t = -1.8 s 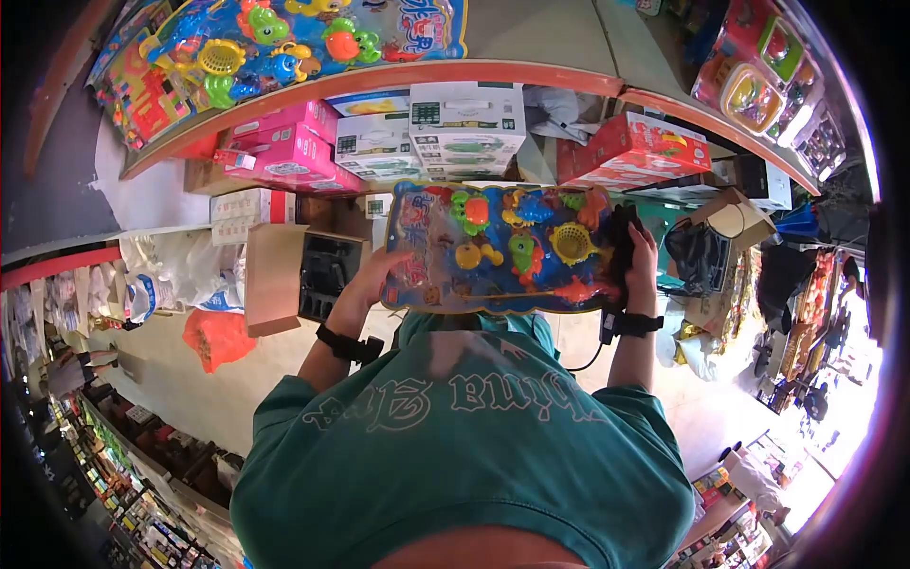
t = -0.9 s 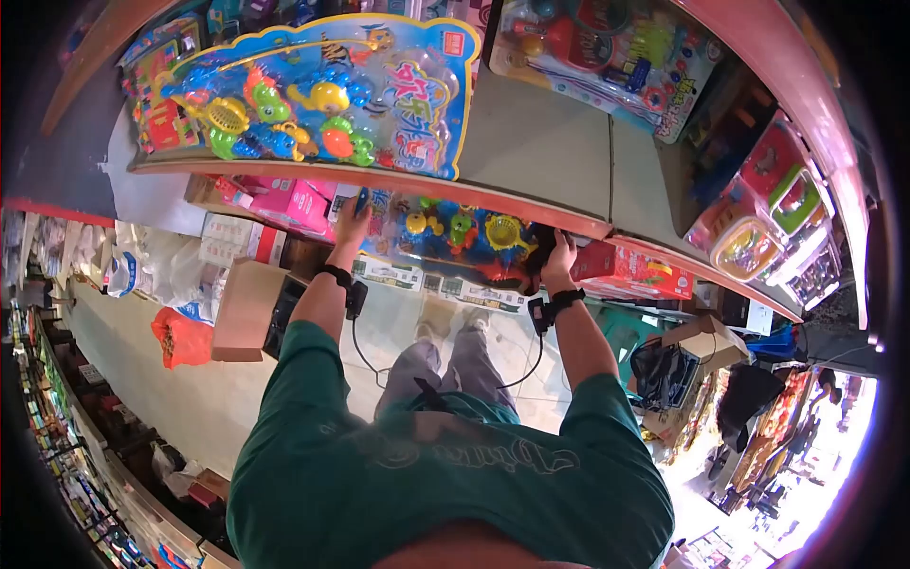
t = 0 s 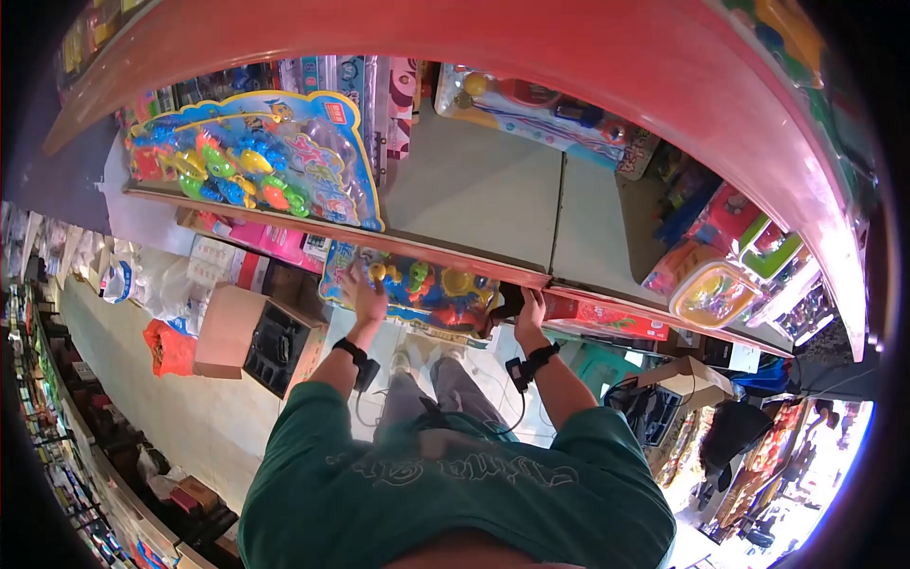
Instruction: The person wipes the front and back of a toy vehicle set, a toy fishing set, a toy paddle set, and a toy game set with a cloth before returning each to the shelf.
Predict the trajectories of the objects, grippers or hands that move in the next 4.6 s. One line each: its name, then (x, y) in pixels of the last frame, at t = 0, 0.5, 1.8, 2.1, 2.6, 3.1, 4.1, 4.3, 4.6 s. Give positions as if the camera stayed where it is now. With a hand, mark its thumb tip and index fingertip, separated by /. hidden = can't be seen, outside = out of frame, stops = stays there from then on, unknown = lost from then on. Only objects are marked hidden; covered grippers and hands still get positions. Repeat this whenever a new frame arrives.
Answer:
blue toy fishing set: (412, 283) (350, 272) stops
toy paddle set: (543, 111) (543, 111) (553, 98) (546, 113) (530, 187) (499, 244) (513, 296) (506, 289) (503, 289)
dark brown cloth: (506, 304) (536, 329) (593, 355) (589, 351) (594, 354) (603, 353) (638, 352) (632, 348) (533, 328)
left hand: (373, 278)/(358, 260) (498, 231)/(491, 208) (503, 136)/(440, 112) (508, 192)/(441, 166) (451, 281)/(383, 243) (393, 327)/(328, 292) (393, 312)/(391, 290) (382, 313)/(397, 299) (387, 315)/(411, 312)
right hand: (524, 286)/(524, 283) (550, 323)/(545, 312) (609, 349)/(606, 337) (606, 345)/(604, 333) (612, 350)/(608, 336) (621, 352)/(623, 341) (643, 359)/(660, 348) (633, 359)/(662, 343) (539, 345)/(543, 323)

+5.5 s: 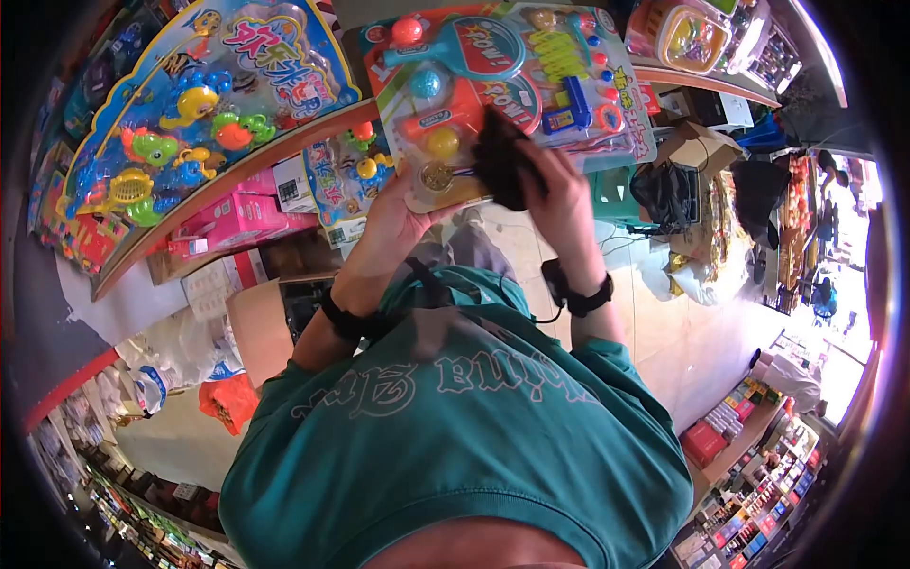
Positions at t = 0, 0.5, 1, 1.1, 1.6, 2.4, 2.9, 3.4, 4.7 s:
toy paddle set: (509, 100) (497, 90) (506, 96) (505, 94) (499, 95) (488, 91) (487, 92) (499, 96) (501, 81)
dark brown cloth: (503, 156) (529, 160) (494, 176) (528, 159) (439, 96) (368, 84) (370, 157) (520, 78) (394, 14)
left hand: (406, 161)/(429, 150) (403, 159)/(424, 148) (401, 157)/(427, 149) (401, 156)/(426, 151) (399, 157)/(425, 145) (372, 161)/(415, 146) (346, 161)/(405, 135) (413, 169)/(426, 152) (422, 172)/(419, 148)
right hand: (530, 171)/(525, 145) (528, 168)/(528, 141) (515, 176)/(507, 147) (551, 161)/(548, 132) (465, 135)/(445, 102) (410, 123)/(382, 103) (405, 184)/(381, 170) (551, 80)/(540, 52) (401, 14)/(376, 3)

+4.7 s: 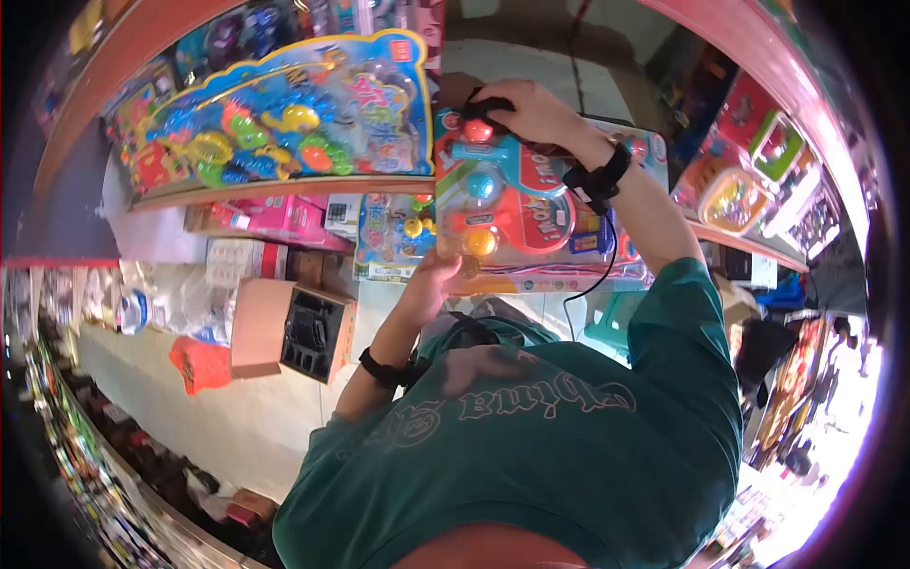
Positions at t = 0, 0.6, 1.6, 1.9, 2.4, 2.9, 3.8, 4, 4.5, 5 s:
toy paddle set: (552, 203) (547, 204) (570, 213) (570, 214) (564, 214) (565, 208) (566, 208) (564, 206) (553, 202) (557, 210)
dark brown cloth: (486, 114) (473, 103) (584, 145) (614, 151) (609, 180) (596, 194) (659, 202) (664, 233) (668, 255) (696, 222)
left hand: (458, 258)/(464, 236) (458, 258)/(460, 235) (452, 247)/(456, 237) (453, 248)/(454, 237) (453, 249)/(450, 231) (453, 251)/(449, 230) (443, 249)/(440, 232) stops
right hand: (491, 116)/(475, 98) (499, 112)/(481, 104) (606, 167)/(592, 143) (629, 158)/(616, 136) (625, 193)/(607, 168) (613, 219)/(598, 193) (668, 225)/(665, 196) (671, 260)/(670, 229) (682, 275)/(683, 242) (704, 238)/(709, 204)

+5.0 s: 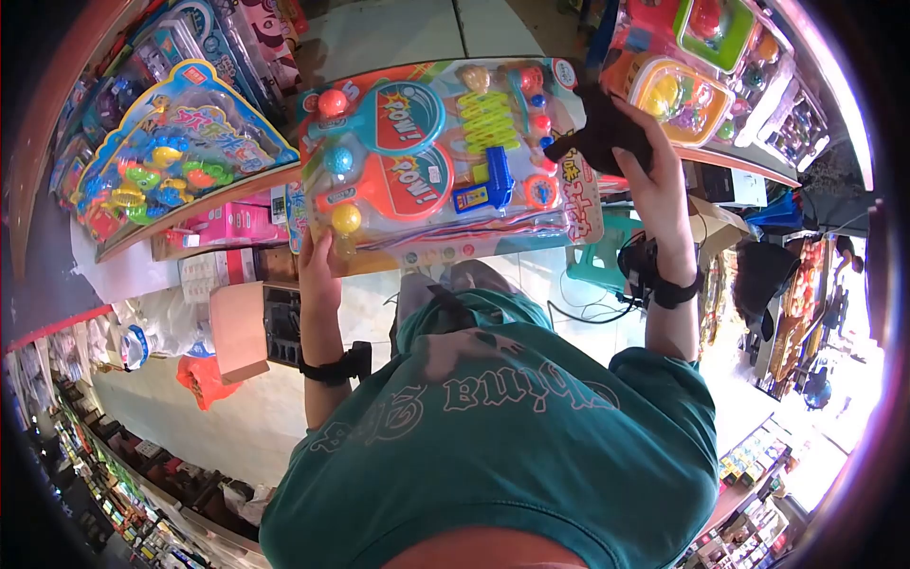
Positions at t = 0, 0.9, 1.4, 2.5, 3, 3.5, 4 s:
toy paddle set: (448, 156) (445, 156) (445, 161) (405, 174) (408, 175) (421, 174) (445, 154)
dark brown cloth: (603, 132) (523, 68) (546, 94) (315, 243) (335, 273) (466, 233) (601, 230)
left hand: (326, 233)/(322, 216) (331, 235)/(326, 221) (324, 235)/(325, 222) (282, 233)/(322, 211) (304, 233)/(335, 228) (325, 237)/(348, 221) (303, 215)/(326, 199)
right hand: (620, 151)/(617, 104) (555, 62)/(527, 47) (571, 107)/(560, 93) (324, 284)/(294, 260) (357, 311)/(335, 293) (493, 267)/(480, 242) (626, 219)/(629, 199)

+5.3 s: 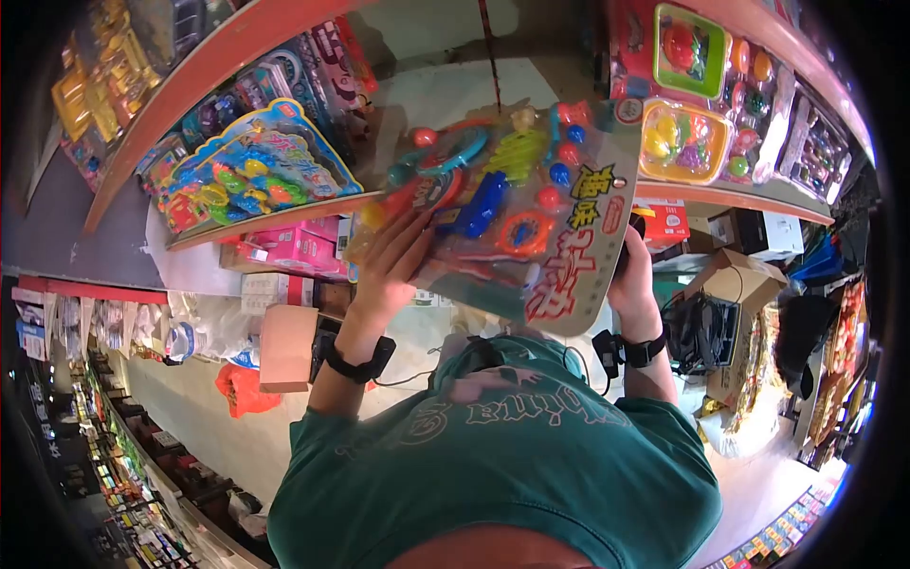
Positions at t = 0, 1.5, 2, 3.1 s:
toy paddle set: (505, 206) (461, 255) (396, 311) (372, 318)
dark brown cloth: (634, 230) (494, 361) (540, 357) (385, 337)
left hand: (437, 256)/(429, 229) (387, 378)/(389, 346) (378, 374)/(389, 359) (382, 384)/(390, 356)
right hand: (622, 220)/(601, 210) (493, 343)/(499, 319) (527, 355)/(527, 335) (396, 366)/(381, 334)

